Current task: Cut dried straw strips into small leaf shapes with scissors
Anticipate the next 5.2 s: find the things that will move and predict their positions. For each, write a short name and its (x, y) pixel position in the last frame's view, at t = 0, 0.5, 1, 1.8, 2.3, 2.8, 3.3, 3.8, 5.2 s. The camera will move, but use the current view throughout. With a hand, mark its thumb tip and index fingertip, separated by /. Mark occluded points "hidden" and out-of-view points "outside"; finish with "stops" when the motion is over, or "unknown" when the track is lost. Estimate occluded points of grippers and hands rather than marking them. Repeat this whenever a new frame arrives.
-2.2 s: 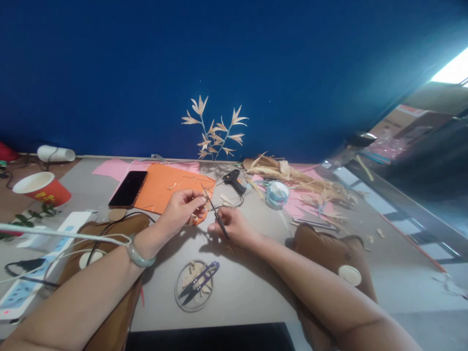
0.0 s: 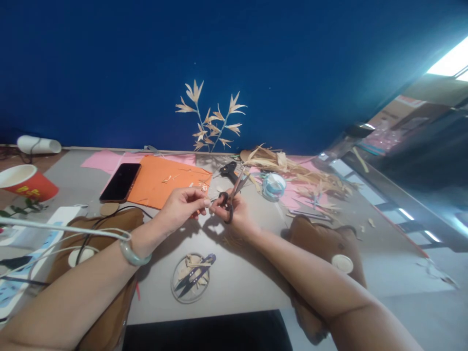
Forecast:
dark-handled scissors: (233, 193) (232, 193) (233, 192) (212, 205) stops
small dried straw strip: (210, 204) (209, 204) (208, 201) (200, 189) stops
left hand: (212, 199)/(209, 203) (213, 200)/(208, 201) (211, 197)/(205, 197) (203, 188)/(198, 190) stops
right hand: (210, 207)/(219, 204) (209, 209)/(218, 205) (210, 207)/(220, 204) (202, 217)/(215, 217) (200, 222)/(217, 218) (201, 220)/(217, 219) (201, 217)/(219, 220) (203, 215)/(216, 216) (200, 219)/(218, 219)

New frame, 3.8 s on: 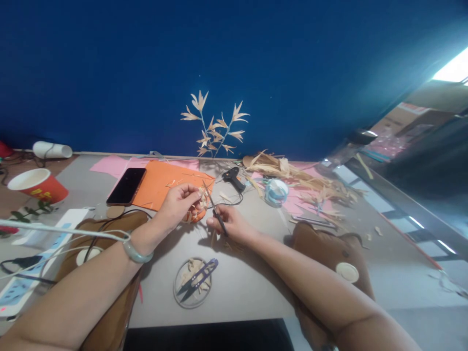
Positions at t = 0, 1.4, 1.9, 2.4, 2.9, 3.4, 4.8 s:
dark-handled scissors: (216, 209) (214, 210) (234, 194) (234, 197) (242, 193) (236, 203) (214, 212)
small dried straw strip: (202, 193) (201, 194) (205, 207) (212, 208) (210, 200) (210, 205) (197, 186)
left hand: (206, 192)/(200, 194) (205, 193)/(200, 195) (209, 202)/(206, 203) (212, 213)/(210, 208) (214, 206)/(212, 197) (214, 205)/(211, 208) (204, 192)/(197, 193)
right hand: (205, 220)/(218, 221) (203, 223)/(220, 223) (213, 207)/(224, 207) (213, 212)/(221, 206) (220, 202)/(228, 200) (214, 210)/(221, 209) (203, 224)/(218, 223)

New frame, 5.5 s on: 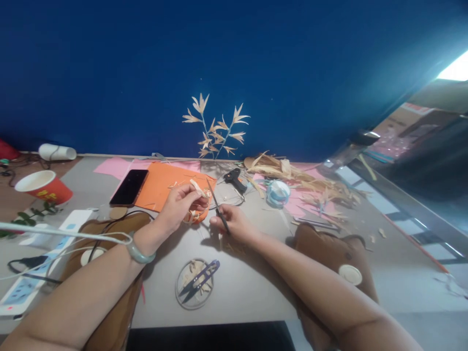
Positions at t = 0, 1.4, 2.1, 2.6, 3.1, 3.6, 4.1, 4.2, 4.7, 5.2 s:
dark-handled scissors: (219, 208) (217, 214) (239, 198) (242, 196) (220, 208) (215, 214) stops
small dried straw strip: (197, 188) (206, 201) (212, 214) (212, 203) (201, 191) stops
left hand: (204, 191)/(200, 197) (205, 207)/(210, 211) (209, 221)/(209, 232) (215, 205)/(211, 208) (207, 192)/(200, 194) (204, 190)/(199, 194) stops
right hand: (208, 219)/(221, 221) (210, 223)/(221, 229) (217, 213)/(224, 207) (217, 208)/(227, 204) (210, 218)/(221, 218) (205, 227)/(218, 225) stops

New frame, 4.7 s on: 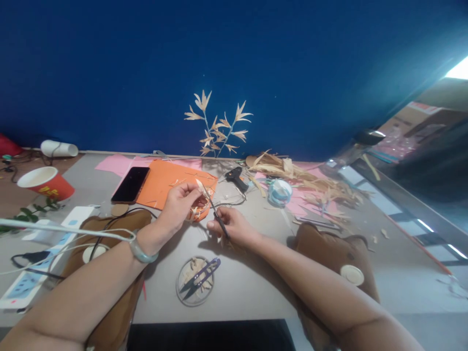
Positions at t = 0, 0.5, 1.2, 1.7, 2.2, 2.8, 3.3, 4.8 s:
dark-handled scissors: (216, 213) (215, 212) (228, 199) (217, 209) (214, 217) (217, 222) (224, 209) (219, 212)
small dried straw strip: (201, 187) (200, 187) (215, 210) hidden hidden hidden (216, 230) (202, 189)
left hand: (205, 188)/(200, 193) (205, 187)/(200, 193) (216, 219)/(210, 220) (196, 266)/(193, 274) (194, 262)/(189, 262) (194, 261)/(189, 263) (218, 240)/(209, 230) (207, 188)/(200, 191)
right hand: (205, 225)/(219, 224) (205, 225)/(220, 224) (217, 213)/(232, 210) (224, 224)/(227, 220) (226, 225)/(224, 223) (230, 229)/(227, 227) (217, 229)/(223, 218) (208, 228)/(220, 218)

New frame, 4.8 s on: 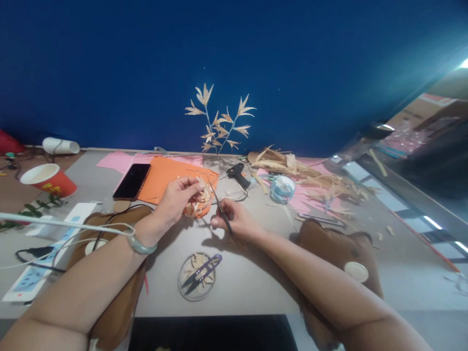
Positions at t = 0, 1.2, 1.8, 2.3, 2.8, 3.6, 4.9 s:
right hand: (209, 224)/(221, 215) (209, 222)/(223, 217) (212, 213)/(225, 214) (210, 221)/(224, 219) (209, 223)/(226, 219) (211, 218)/(223, 216) (209, 222)/(222, 220)

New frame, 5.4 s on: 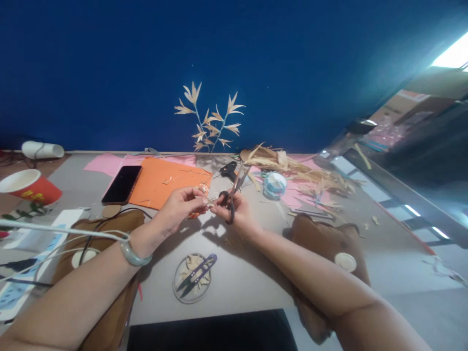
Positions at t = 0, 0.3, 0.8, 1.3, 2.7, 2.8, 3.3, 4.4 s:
dark-handled scissors: (233, 192) (238, 192) (217, 201) (212, 208) (212, 209) (212, 209) (212, 207) (228, 188)
small dried straw strip: (209, 204) (213, 202) (204, 191) (199, 189) (199, 189) (199, 189) (197, 188) (201, 257)
left hand: (211, 199)/(204, 201) (215, 210)/(209, 212) (205, 192)/(202, 201) (202, 190)/(200, 197) (201, 189)/(200, 198) (201, 189)/(199, 199) (199, 188)/(197, 198) (194, 260)/(189, 264)
right hand: (210, 208)/(219, 203) (214, 203)/(223, 201) (206, 210)/(218, 212) (202, 220)/(217, 219) (202, 222)/(217, 219) (201, 224)/(218, 220) (202, 218)/(218, 220) (231, 195)/(232, 191)

